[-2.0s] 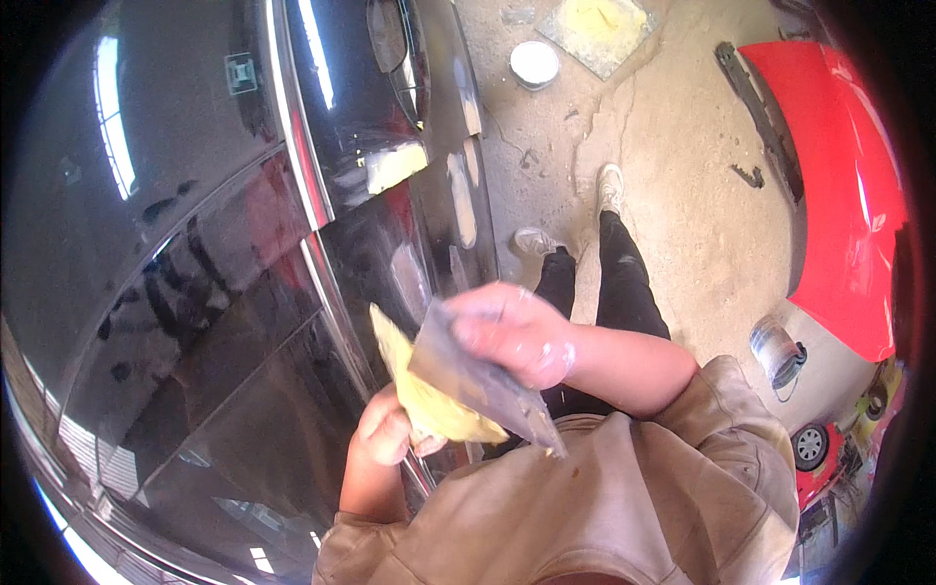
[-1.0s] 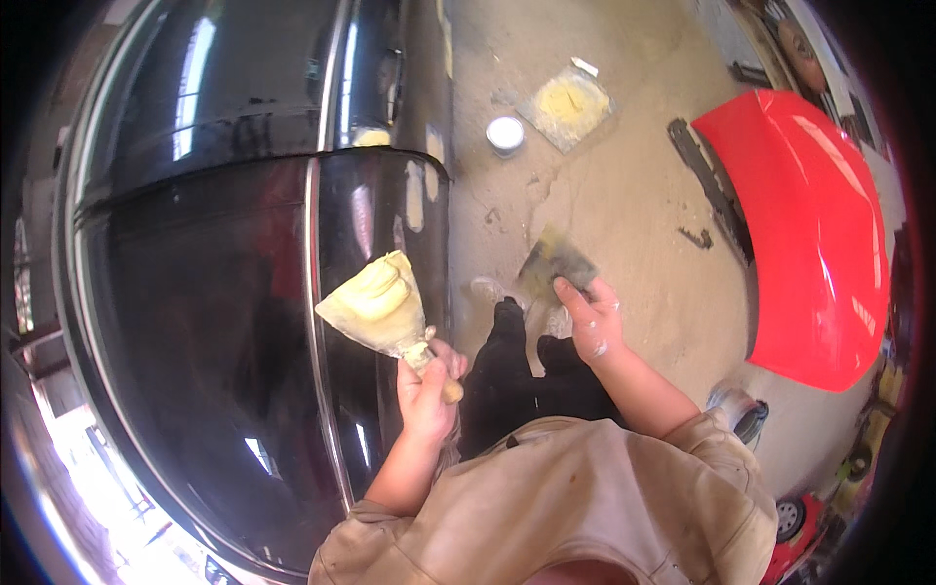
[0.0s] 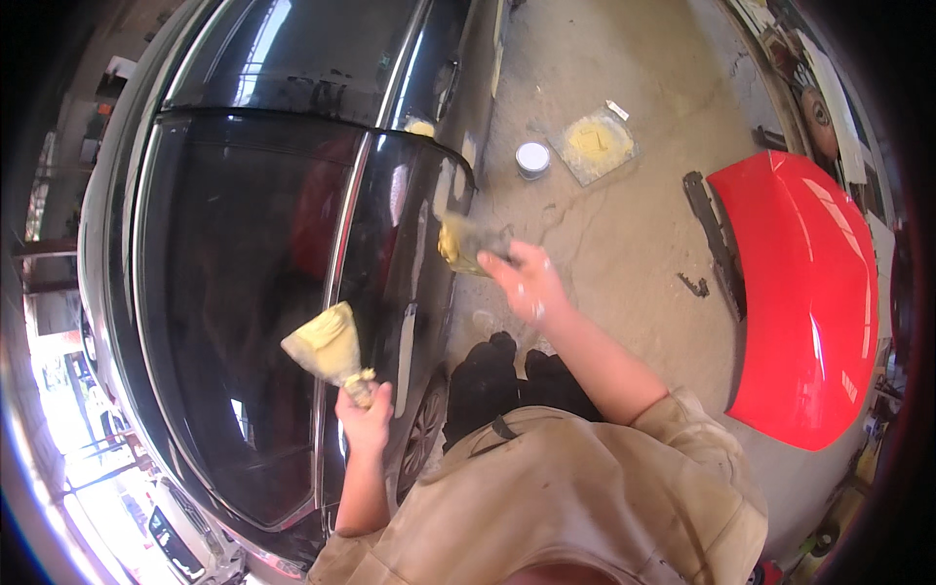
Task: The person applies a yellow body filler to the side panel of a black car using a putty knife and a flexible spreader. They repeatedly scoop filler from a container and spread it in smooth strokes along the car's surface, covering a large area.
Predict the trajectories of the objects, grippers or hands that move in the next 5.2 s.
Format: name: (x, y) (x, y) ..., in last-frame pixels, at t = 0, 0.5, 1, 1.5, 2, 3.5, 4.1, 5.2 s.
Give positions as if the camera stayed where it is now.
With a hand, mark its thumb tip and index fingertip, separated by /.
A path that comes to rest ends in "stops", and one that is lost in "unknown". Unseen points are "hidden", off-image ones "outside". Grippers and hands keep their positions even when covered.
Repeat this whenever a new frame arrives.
wide putty knife with yellow filler: (329, 350) (292, 337) (310, 356) (309, 350) (341, 343) (352, 332) (365, 343) (375, 356)
flat gray rectangular spreader: (471, 246) (415, 159) (401, 183) (397, 213) (400, 275) (384, 368) (380, 369) (416, 358)
left hand: (386, 384)/(369, 383) (340, 367)/(334, 371) (350, 389)/(341, 370) (342, 384)/(339, 370) (328, 369)/(360, 368) (342, 376)/(378, 360) (378, 386)/(396, 364) (352, 375)/(390, 382)
right hand: (481, 265)/(472, 256) (423, 169)/(422, 158) (417, 200)/(401, 180) (412, 233)/(395, 210) (407, 289)/(395, 272) (404, 389)/(376, 372) (394, 392)/(372, 372) (415, 350)/(413, 326)

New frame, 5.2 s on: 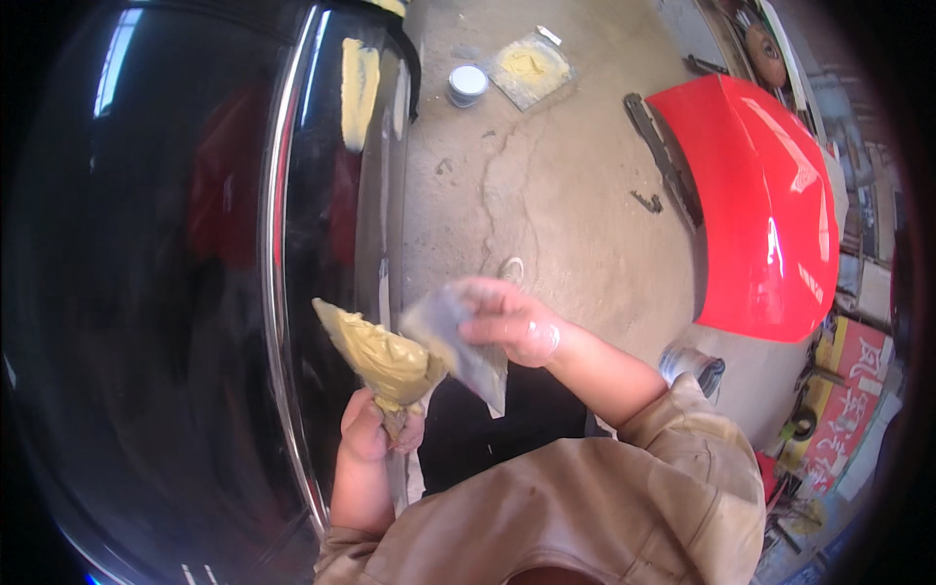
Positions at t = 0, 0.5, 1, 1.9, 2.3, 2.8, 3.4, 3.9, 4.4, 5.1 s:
wide putty knife with yellow filler: (383, 361) (359, 318) (361, 272) (209, 304) (204, 301) (194, 294) (231, 252) (347, 269) (206, 255) (178, 260)
flat gray rectangular spreader: (459, 342) (497, 271) (404, 303) (383, 41) (364, 67) (358, 114) (358, 182) (424, 183) (419, 83) (367, 116)
left hand: (360, 406)/(420, 393) (366, 377)/(403, 347) (436, 352)/(407, 317) (303, 330)/(267, 290) (316, 338)/(265, 282) (316, 346)/(257, 273) (249, 303)/(295, 279) (319, 300)/(354, 305) (224, 306)/(269, 283) (220, 304)/(266, 290)
right hand: (457, 330)/(433, 293) (508, 279)/(506, 238) (448, 348)/(406, 332) (401, 56)/(393, 36) (390, 92)/(366, 63) (382, 140)/(356, 112) (383, 207)/(355, 181) (444, 208)/(424, 154) (424, 98)/(428, 80) (384, 149)/(369, 112)

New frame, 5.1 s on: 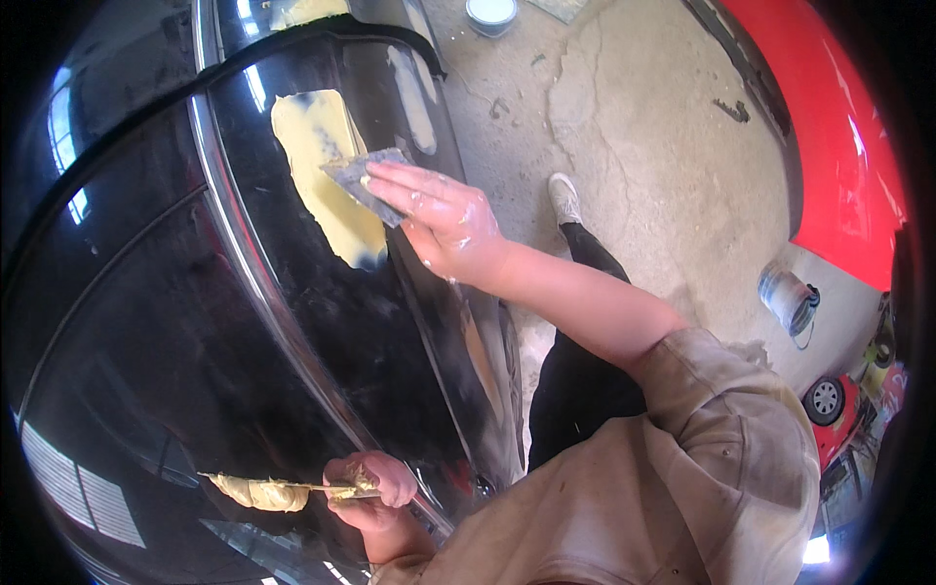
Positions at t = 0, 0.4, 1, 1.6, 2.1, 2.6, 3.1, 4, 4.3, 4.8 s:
wide putty knife with yellow filler: (272, 494) (273, 473) (384, 418) (281, 464) (267, 488) (268, 487) (330, 472) (271, 488) (302, 481) (303, 461)
flat gray rectangular spreader: (371, 184) (393, 260) (482, 481) (420, 189) (397, 185) (393, 185) (455, 269) (407, 173) (417, 208) (314, 124)
left hand: (325, 507)/(356, 477) (325, 499)/(359, 468) (394, 457)/(417, 417) (324, 494)/(362, 466) (320, 506)/(350, 471) (323, 506)/(351, 470) (350, 503)/(388, 468) (319, 509)/(353, 475) (336, 506)/(374, 470) (336, 502)/(363, 459)
right hand: (416, 212)/(371, 185) (437, 284)/(393, 271) (531, 461)/(490, 489) (429, 174)/(416, 159) (405, 171)/(394, 161) (402, 176)/(391, 163) (485, 314)/(446, 274) (415, 158)/(403, 147) (429, 213)/(409, 187) (386, 146)/(327, 119)

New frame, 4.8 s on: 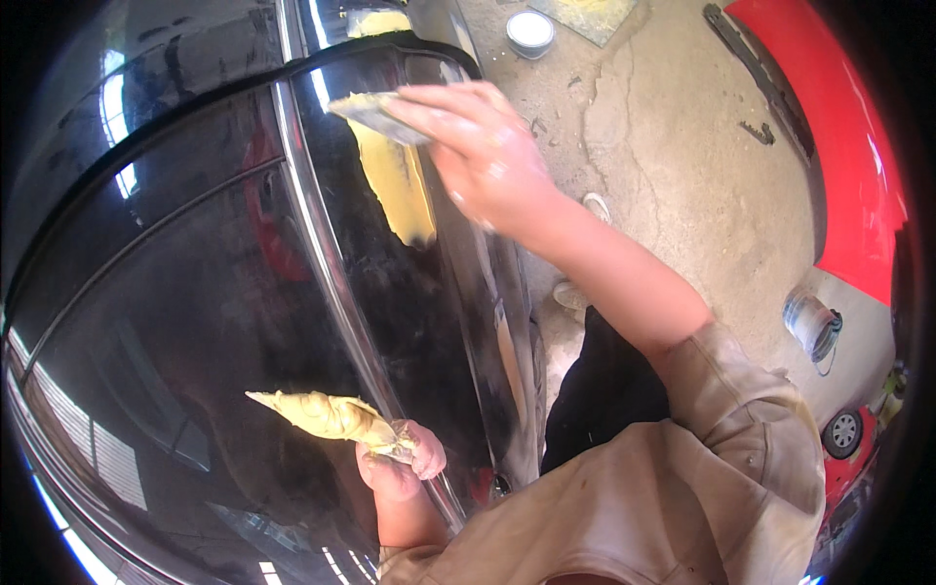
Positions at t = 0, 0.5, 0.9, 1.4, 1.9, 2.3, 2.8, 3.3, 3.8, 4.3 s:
wide putty knife with yellow filler: (333, 418) (332, 413) (361, 404) (394, 393) (359, 371) (357, 334) (315, 403) (315, 418) (311, 415) (313, 408)
flat gray rectangular spreader: (383, 117) (376, 168) (414, 213) (490, 270) (490, 306) (406, 374) (384, 148) (384, 123) (396, 170) (418, 222)
right hand: (441, 142)/(395, 113) (413, 191)/(368, 181) (452, 231)/(403, 238) (509, 287)/(472, 263) (545, 321)/(497, 315) (450, 429)/(391, 411) (456, 163)/(390, 137) (430, 147)/(380, 117) (443, 196)/(390, 169) (452, 249)/(410, 227)

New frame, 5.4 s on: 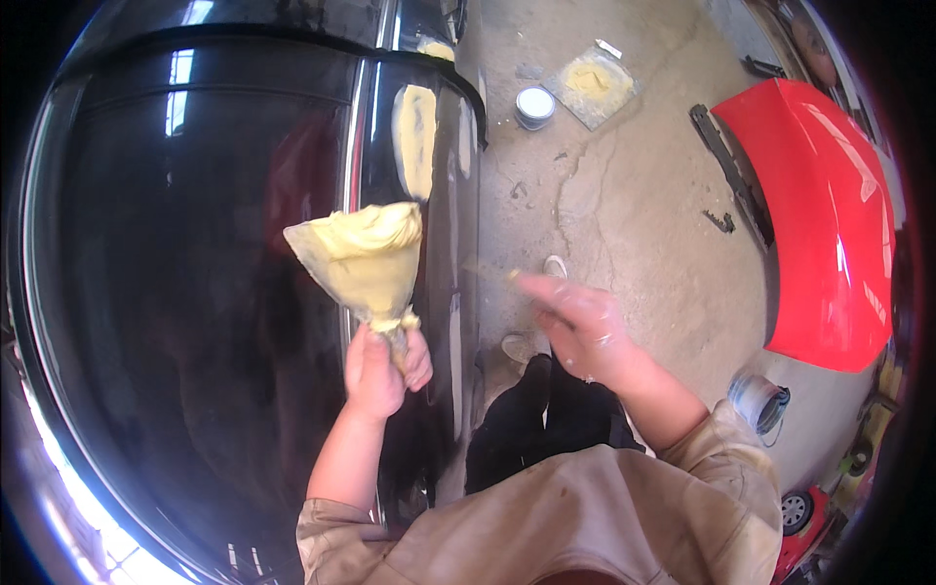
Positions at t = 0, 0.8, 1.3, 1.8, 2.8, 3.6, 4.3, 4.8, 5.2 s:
wide putty knife with yellow filler: (364, 263) (318, 348) (306, 390) (295, 412) (332, 422) (390, 390) (379, 371) (388, 372) (405, 375)
flat gray rectangular spreader: (505, 279) (471, 220) (430, 93) (423, 121) (427, 188) (468, 348) (412, 125) (427, 167) (454, 211)
left hand: (365, 338)/(414, 319) (329, 417)/(368, 368) (293, 438)/(341, 386) (292, 453)/(340, 391) (324, 466)/(374, 411) (384, 431)/(413, 392) (368, 428)/(410, 376) (376, 429)/(416, 378) (391, 424)/(433, 390)
right hand: (546, 317)/(515, 284) (511, 247)/(491, 222) (447, 102)/(436, 86) (447, 147)/(425, 117) (447, 220)/(421, 186) (520, 319)/(466, 316) (445, 140)/(412, 120) (458, 183)/(419, 171) (483, 220)/(445, 210)

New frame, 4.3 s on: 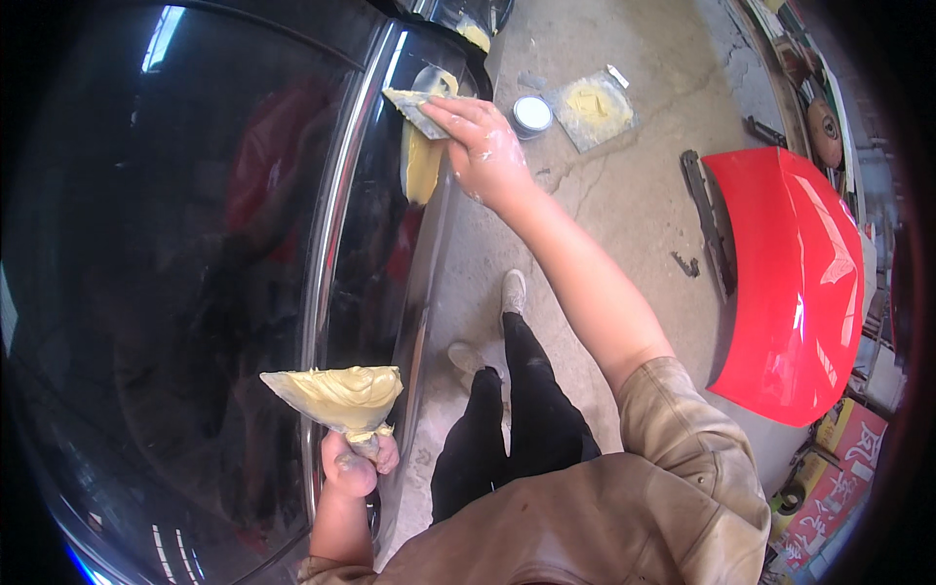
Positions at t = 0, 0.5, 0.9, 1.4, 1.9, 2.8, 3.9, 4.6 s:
wide putty knife with yellow filler: (342, 398) (352, 400) (371, 405) (389, 414) (290, 404) (255, 347) (266, 337) (371, 369)
flat gray rectangular spreader: (424, 113) (430, 165) (455, 227) (485, 415) (486, 246) (429, 220) (449, 144) (506, 266)
left hand: (330, 466)/(374, 403) (340, 468)/(380, 406) (356, 463)/(398, 420) (375, 461)/(414, 430) (285, 471)/(349, 409) (251, 416)/(325, 365) (247, 410)/(315, 338) (341, 409)/(392, 390)
right hand: (456, 139)/(427, 107) (459, 191)/(422, 170) (483, 241)/(447, 224) (517, 412)/(482, 429) (499, 245)/(487, 223) (445, 214)/(432, 193) (464, 138)/(456, 132) (519, 289)/(509, 259)

